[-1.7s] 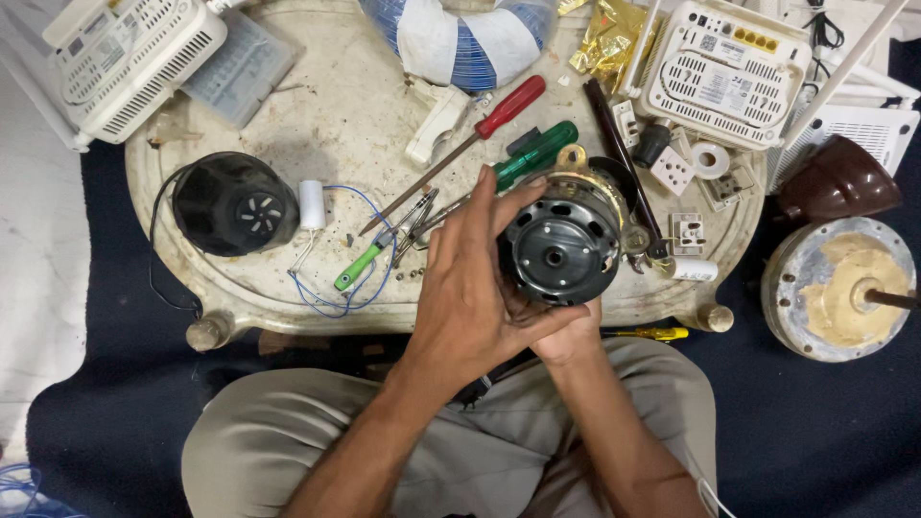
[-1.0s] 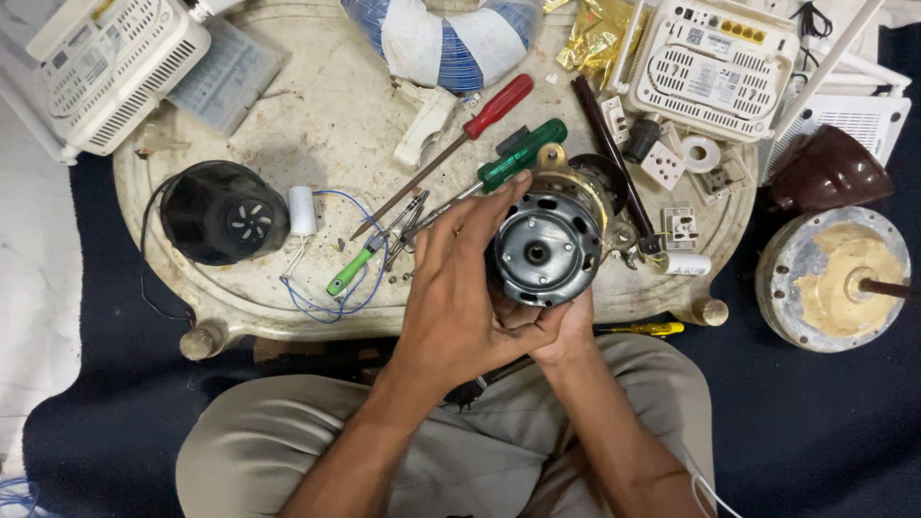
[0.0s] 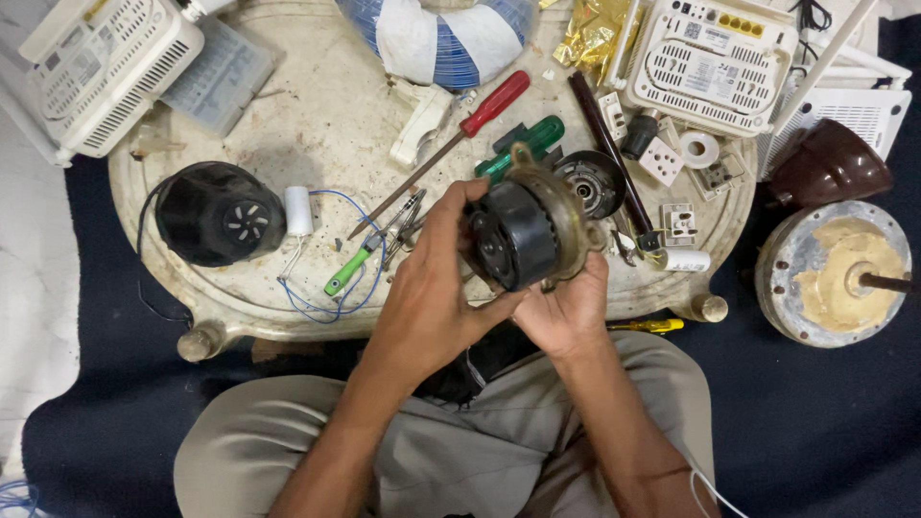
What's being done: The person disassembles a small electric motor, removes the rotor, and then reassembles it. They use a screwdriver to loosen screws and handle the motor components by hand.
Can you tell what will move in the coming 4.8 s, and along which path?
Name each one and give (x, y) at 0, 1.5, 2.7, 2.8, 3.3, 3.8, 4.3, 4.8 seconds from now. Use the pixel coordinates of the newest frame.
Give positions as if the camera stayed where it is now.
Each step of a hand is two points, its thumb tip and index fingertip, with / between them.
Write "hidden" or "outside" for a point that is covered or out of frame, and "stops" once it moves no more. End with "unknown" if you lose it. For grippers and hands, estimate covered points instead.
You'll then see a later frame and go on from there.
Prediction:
electric motor body with brass mounting flange: (530, 230) (511, 236) (558, 204) (562, 205) (547, 212) (505, 226) (476, 211) (478, 213)
left hand: (523, 296)/(465, 175) (517, 287)/(466, 190) (542, 275)/(494, 194) (521, 263)/(506, 208) (497, 248)/(490, 236) (415, 204)/(466, 200) (415, 190)/(450, 186) (423, 190)/(451, 182)
right hand: (588, 223)/(533, 199) (536, 235)/(537, 213) (625, 221)/(555, 168) (634, 217)/(581, 156) (592, 241)/(550, 173) (475, 281)/(540, 152) (561, 198)/(534, 167) (546, 211)/(505, 194)

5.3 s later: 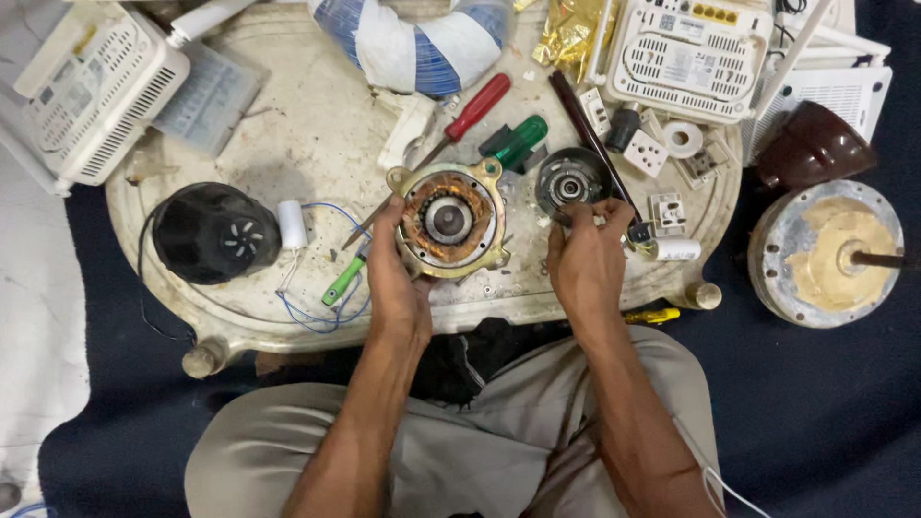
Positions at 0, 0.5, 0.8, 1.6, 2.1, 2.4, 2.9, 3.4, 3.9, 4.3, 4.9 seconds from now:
round dark slotted motor end cover: (573, 186) (541, 171) (557, 188) (483, 205) (472, 217) (465, 222) (466, 220) (469, 221) (463, 229) (464, 228) (471, 227)
left hand: (392, 203)/(417, 196) (377, 201)/(405, 190) (376, 204)/(398, 193) (394, 207)/(417, 208) (392, 197)/(410, 208) (394, 198)/(411, 201) (386, 203)/(401, 201) stops
right hand: (558, 228)/(568, 208) (596, 185)/(568, 189) (614, 170)/(571, 191) (475, 245)/(508, 163) (436, 275)/(498, 156) (438, 280)/(495, 165) (432, 275)/(494, 157) (434, 278)/(497, 158) (434, 285)/(498, 163) (431, 282)/(497, 165) (425, 273)/(520, 178)

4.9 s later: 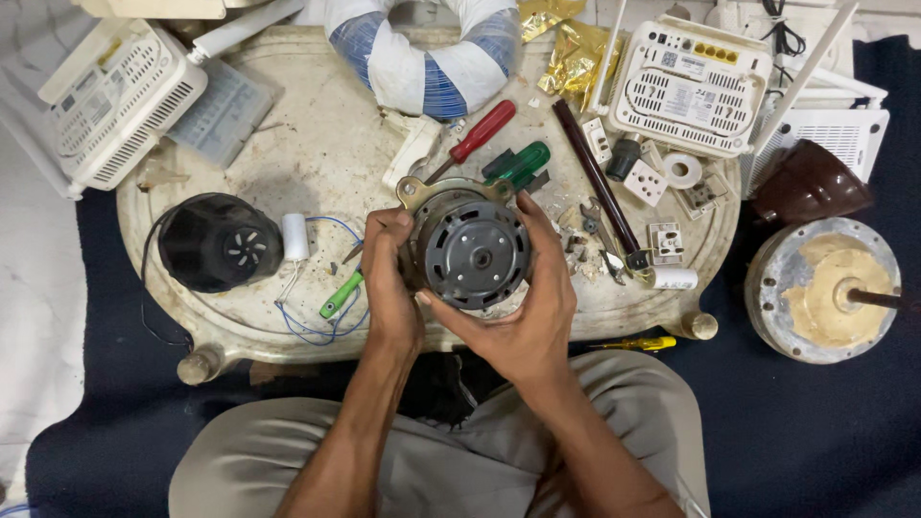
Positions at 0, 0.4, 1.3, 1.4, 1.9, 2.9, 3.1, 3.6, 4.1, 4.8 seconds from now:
round dark slotted motor end cover: (476, 256) (477, 256) (474, 254) (471, 254) (475, 255) (474, 261) (468, 264) (460, 267) (463, 265) (465, 260)
left hand: (401, 222)/(411, 227) (398, 223)/(409, 223) (411, 222)/(420, 225) (410, 222)/(420, 224) (413, 224)/(422, 226) (416, 221)/(431, 225) (410, 226)/(428, 223) (399, 227)/(424, 219) (400, 224)/(418, 223) (398, 229)/(411, 227)
right hand: (429, 296)/(525, 208) (444, 304)/(512, 193) (443, 307)/(513, 191) (448, 307)/(508, 197) (439, 307)/(525, 201) (446, 308)/(514, 207) (444, 307)/(511, 209) (443, 312)/(497, 207) (436, 315)/(513, 207) (437, 303)/(514, 204)

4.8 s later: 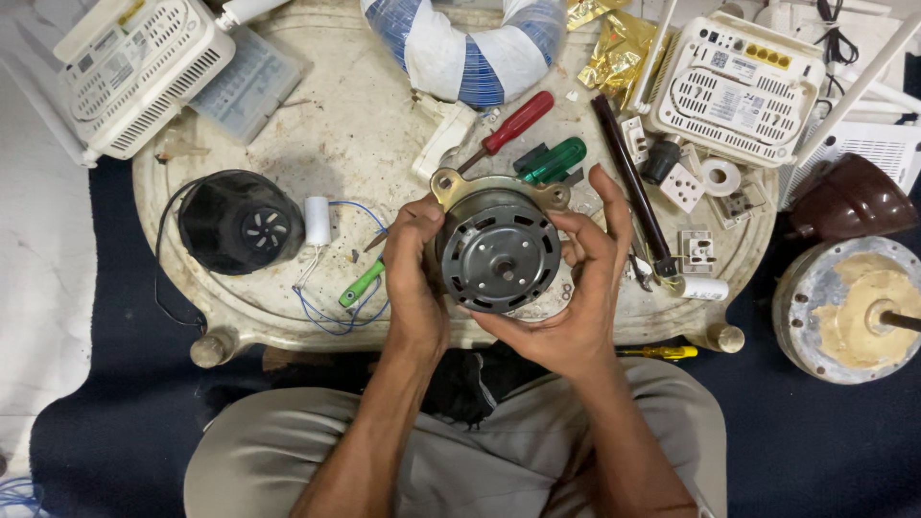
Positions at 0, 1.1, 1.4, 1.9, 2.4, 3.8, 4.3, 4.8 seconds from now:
electric motor body with brass mounting flange: (495, 236) (490, 237) (490, 237) (485, 237) (505, 250) (577, 227) (585, 233) (584, 224)
round dark slotted motor end cover: (501, 259) (496, 258) (496, 257) (489, 254) (506, 263) (603, 229) (626, 238) (631, 225)
left hand: (425, 219)/(438, 218) (421, 215)/(441, 212) (423, 215)/(444, 214) (418, 213)/(435, 212) (449, 219)/(460, 226) (483, 287)/(474, 276) (470, 242)/(478, 223) (456, 220)/(445, 209)
right hand: (465, 302)/(561, 203) (458, 297)/(560, 208) (458, 297)/(561, 209) (584, 279)/(580, 175) (537, 274)/(538, 226) (631, 246)/(608, 226) (654, 253)/(594, 211) (669, 241)/(599, 208)

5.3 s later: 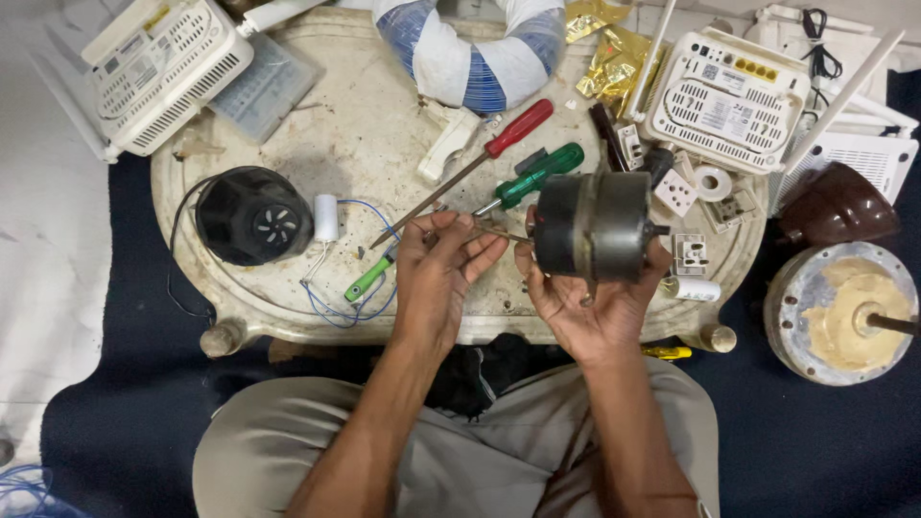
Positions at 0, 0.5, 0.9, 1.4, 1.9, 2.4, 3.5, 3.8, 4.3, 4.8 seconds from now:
electric motor body with brass mounting flange: (583, 226) (630, 288) (621, 281) (612, 280) (604, 272) (570, 275) (579, 269) (575, 267) (568, 262) (570, 233)
round dark slotted motor end cover: (625, 226) (697, 274) (674, 262) hidden hidden hidden hidden hidden hidden (611, 232)
long thin metal bolt: (499, 233) (530, 239) (514, 245) (540, 274) (580, 298) (565, 306) (555, 293) (567, 303) (568, 296) (493, 224)
left hand: (464, 221)/(455, 218) (475, 214)/(464, 193) (471, 224)/(447, 205) (502, 264)/(463, 241) (556, 320)/(514, 301) (536, 325)/(487, 318) (512, 313)/(473, 310) (544, 324)/(516, 334) (560, 321)/(545, 330) (462, 224)/(442, 218)
right hand: (662, 249)/(561, 206) (573, 263)/(553, 262) (538, 269)/(537, 268) (537, 261)/(547, 265) (549, 281)/(556, 284) (535, 298)/(541, 302) (512, 273)/(518, 268) (517, 279)/(515, 275) (549, 291)/(498, 265) (634, 256)/(532, 229)

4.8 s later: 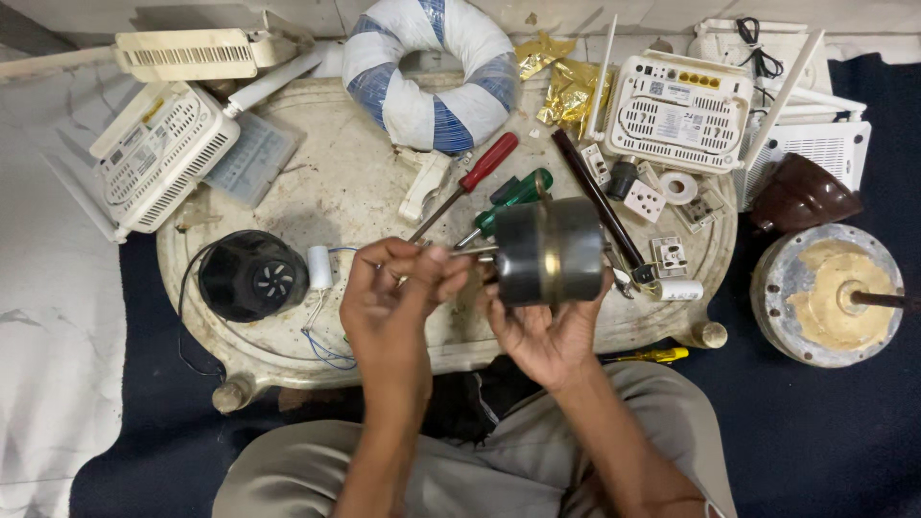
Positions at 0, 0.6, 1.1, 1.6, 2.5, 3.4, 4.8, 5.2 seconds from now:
electric motor body with brass mounting flange: (543, 253) (526, 262) (528, 282) (525, 268) (549, 276) (547, 276) (541, 272) (539, 269)
round dark slotted motor end cover: (580, 249) (543, 274) (542, 299) (541, 284) (566, 292) (563, 291) (557, 284) (551, 282)
left hand: (434, 256)/(417, 253) (450, 248)/(456, 250) (461, 260)/(479, 255) (455, 256)/(472, 253) (474, 260)/(482, 247) (475, 258)/(477, 251) (463, 256)/(467, 248) (461, 257)/(465, 247)
right hand: (603, 268)/(508, 254) (567, 282)/(555, 242) (563, 305)/(563, 240) (568, 287)/(564, 248) (592, 300)/(578, 260) (588, 298)/(576, 256) (583, 291)/(565, 257) (576, 287)/(561, 252)

